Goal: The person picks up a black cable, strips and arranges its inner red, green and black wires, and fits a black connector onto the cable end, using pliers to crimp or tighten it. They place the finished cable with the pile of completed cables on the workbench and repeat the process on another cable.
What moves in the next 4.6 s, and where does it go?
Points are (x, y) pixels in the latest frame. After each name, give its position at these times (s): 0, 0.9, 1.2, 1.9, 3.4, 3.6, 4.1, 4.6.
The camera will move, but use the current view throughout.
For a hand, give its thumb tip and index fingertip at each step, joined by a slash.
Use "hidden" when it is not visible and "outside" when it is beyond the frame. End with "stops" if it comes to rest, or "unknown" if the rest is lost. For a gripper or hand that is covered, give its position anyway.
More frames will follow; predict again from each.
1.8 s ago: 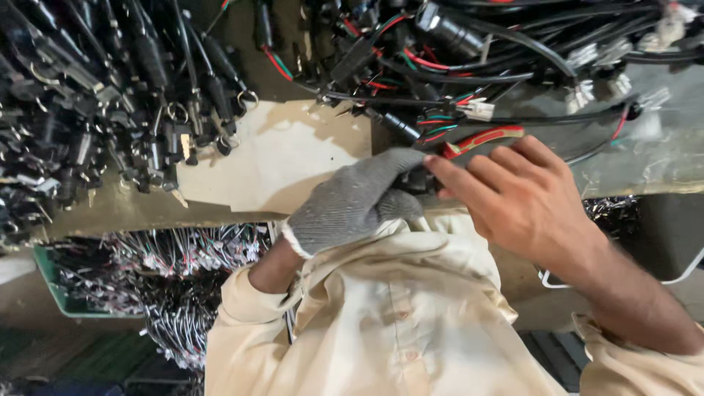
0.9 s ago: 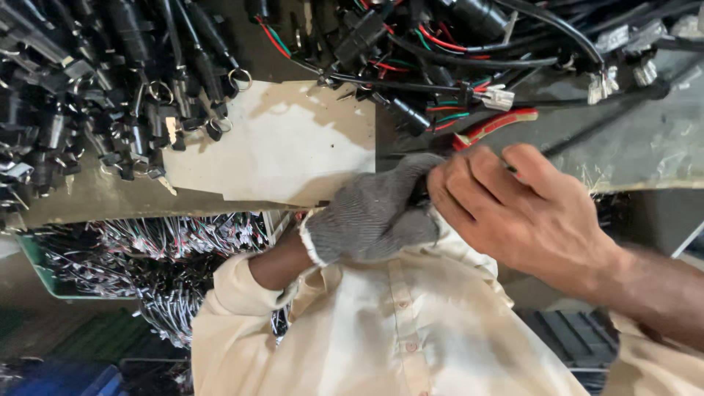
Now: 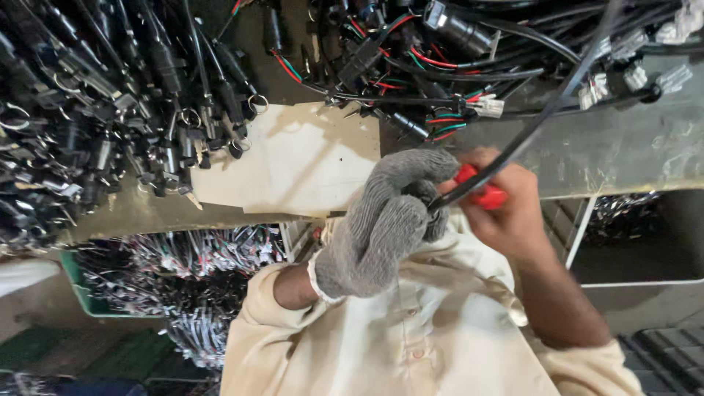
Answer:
red and yellow handled pliers: (477, 187) (457, 203) (457, 202) (463, 217) (493, 156) stops
black cable with key switch: (523, 137) (472, 131) (478, 126) (524, 186) hidden hidden hidden hidden
black cable with key switch: (363, 99) (363, 99) (363, 99) (363, 99) (471, 134) (409, 201) (361, 203) (561, 298)
left hand: (415, 214)/(434, 178) (416, 228)/(403, 165) (401, 220)/(405, 170) (432, 270)/(436, 194) (417, 215)/(424, 188) (404, 181)/(420, 173) (339, 223)/(355, 214) (506, 303)/(510, 293)
right hand: (468, 191)/(467, 168) (431, 193)/(449, 173) (444, 203)/(462, 190) (430, 211)/(442, 188) (490, 161)/(485, 142) (443, 233)/(428, 241) (388, 226)/(406, 219) outside/(703, 330)

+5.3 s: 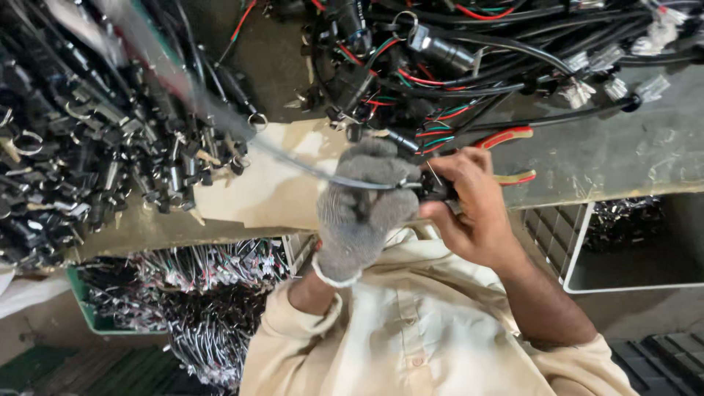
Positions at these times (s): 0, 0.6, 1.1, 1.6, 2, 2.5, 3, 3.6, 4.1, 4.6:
red and yellow handled pliers: (489, 148) (489, 148) (489, 148) (489, 148) (467, 166) (480, 198) (469, 200) (465, 211) (451, 214) (448, 200)
black cable with key switch: (330, 178) (338, 152) (376, 138) (365, 132) (397, 112) (489, 145) (495, 170) (491, 148) (476, 138) (463, 196)
left hand: (417, 195)/(406, 169) (426, 216)/(416, 183) (434, 231)/(447, 185) (430, 228)/(439, 213) (398, 184)/(409, 167) (417, 222)/(436, 185) (417, 267)/(422, 189) (412, 232)/(410, 177) (405, 226)/(409, 170) (414, 224)/(409, 166)
right hand: (422, 212)/(428, 172) (434, 208)/(432, 173) (438, 215)/(417, 206) (433, 225)/(418, 187) (447, 202)/(478, 154) (452, 193)/(456, 170) (429, 197)/(459, 178) (445, 211)/(462, 188) (435, 218)/(449, 196) (434, 206)/(440, 182)

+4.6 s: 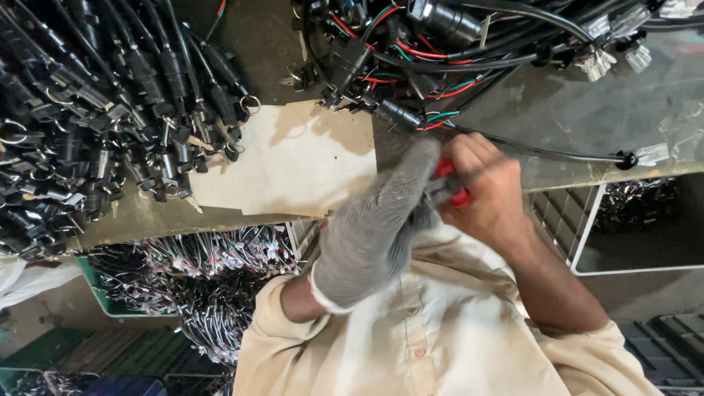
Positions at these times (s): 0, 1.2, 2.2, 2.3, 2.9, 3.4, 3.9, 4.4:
red and yellow handled pliers: (451, 184) (472, 145) stops
black cable with key switch: (523, 147) (458, 100) (374, 312) (376, 240) (553, 274) (422, 140) (319, 181) (328, 139)
left hand: (416, 209)/(409, 148) outside (378, 169)/(386, 144) (332, 176)/(335, 146) (502, 291)/(515, 278) (405, 200)/(430, 185) (428, 201)/(408, 170) (432, 191)/(425, 148)
right hand: (437, 189)/(444, 164) (498, 102)/(502, 87) (402, 302)/(392, 278) (399, 263)/(400, 237) outside/(700, 305) (513, 177)/(483, 113) (441, 187)/(440, 153) (445, 191)/(430, 170)

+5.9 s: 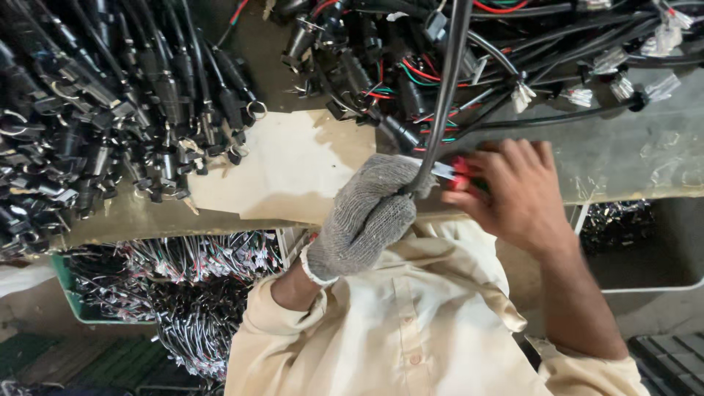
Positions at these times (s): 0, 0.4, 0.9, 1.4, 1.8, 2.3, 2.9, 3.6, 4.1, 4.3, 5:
red and yellow handled pliers: (462, 174) (470, 193) (463, 189) (462, 206) (453, 213) (463, 214) (465, 164) (487, 167) stops
black cable with key switch: (442, 105) (511, 143) (488, 143) (495, 127) (495, 127) (517, 168) (152, 99) hidden hidden hidden hidden
black cable with key switch: hidden hidden hidden hidden hidden hidden hidden (464, 103) (357, 87) (427, 130) (399, 211)
left hand: (405, 203)/(413, 175) (419, 230)/(435, 184) (416, 255)/(419, 185) (411, 220)/(408, 174) (410, 218)/(412, 172) (425, 253)/(441, 184) (191, 128)/(96, 85) (409, 165)/(411, 155) (276, 206)/(327, 170) (415, 227)/(427, 210) (353, 216)/(369, 185)
right hand: (448, 199)/(472, 158) (453, 204)/(455, 176) (432, 197)/(450, 172) (442, 205)/(466, 191) (433, 218)/(451, 195) (420, 203)/(442, 186) (438, 161)/(464, 123) (505, 78)/(553, 33) (529, 92)/(682, 4) (516, 165)/(482, 120) (412, 261)/(411, 260)

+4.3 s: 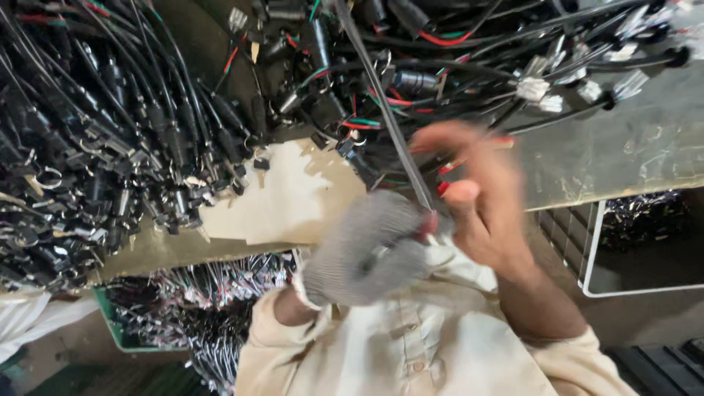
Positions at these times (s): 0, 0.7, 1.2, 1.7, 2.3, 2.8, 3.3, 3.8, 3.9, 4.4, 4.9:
red and yellow handled pliers: (448, 178) (448, 178) (448, 178) (448, 178) (448, 178) (448, 178) (448, 178) (448, 178) (448, 178) (448, 178) (493, 201)
black cable with key switch: (401, 148) (382, 225) (419, 226) (527, 277) (292, 209) (291, 227) (342, 132) (298, 231) (283, 227) (315, 112) (402, 110)
left hand: (397, 240)/(410, 223) (335, 234)/(349, 205) (456, 276)/(438, 253) (465, 274)/(468, 265) (398, 208)/(399, 189) (411, 226)/(394, 185) (421, 223)/(394, 172) (407, 283)/(419, 253) (411, 272)/(416, 249) (366, 207)/(381, 180) (367, 205)/(389, 179)
right hand: (473, 176)/(449, 135) (401, 272)/(402, 271) (423, 295)/(417, 248) outside/(666, 261) (432, 209)/(430, 173) (424, 215)/(418, 185) (427, 212)/(421, 213) (415, 269)/(383, 242) (415, 263)/(386, 230) (422, 217)/(461, 168) (500, 218)/(507, 179)

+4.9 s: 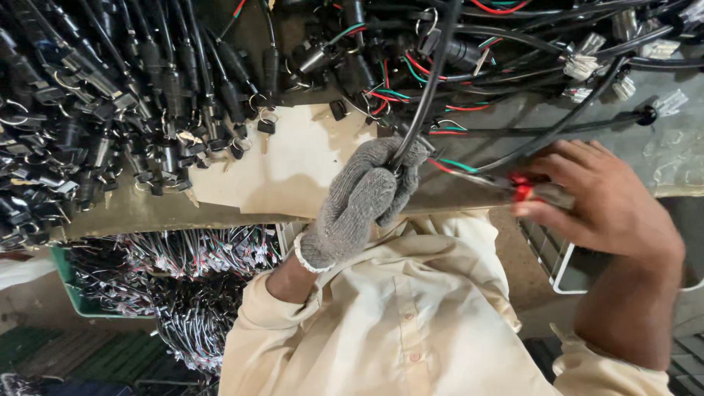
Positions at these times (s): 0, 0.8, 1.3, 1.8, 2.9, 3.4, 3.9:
red and yellow handled pliers: (521, 188) (449, 296) (489, 195) (472, 192) (459, 195) (452, 196) (535, 164)
black cable with key switch: (432, 82) (447, 71) (553, 157) (491, 122) (518, 133) (515, 108) (220, 47)
left hand: (386, 180)/(408, 156) (402, 164)/(415, 145) (426, 223)/(444, 179) (422, 229)/(418, 165) (429, 237)/(433, 175) (424, 206)/(415, 145) (364, 158)/(380, 125)
right hand: (512, 209)/(522, 170) (456, 312)/(430, 307) (475, 192)/(472, 159) (442, 193)/(457, 163) (421, 189)/(450, 180) (431, 200)/(447, 172) (505, 161)/(546, 145)

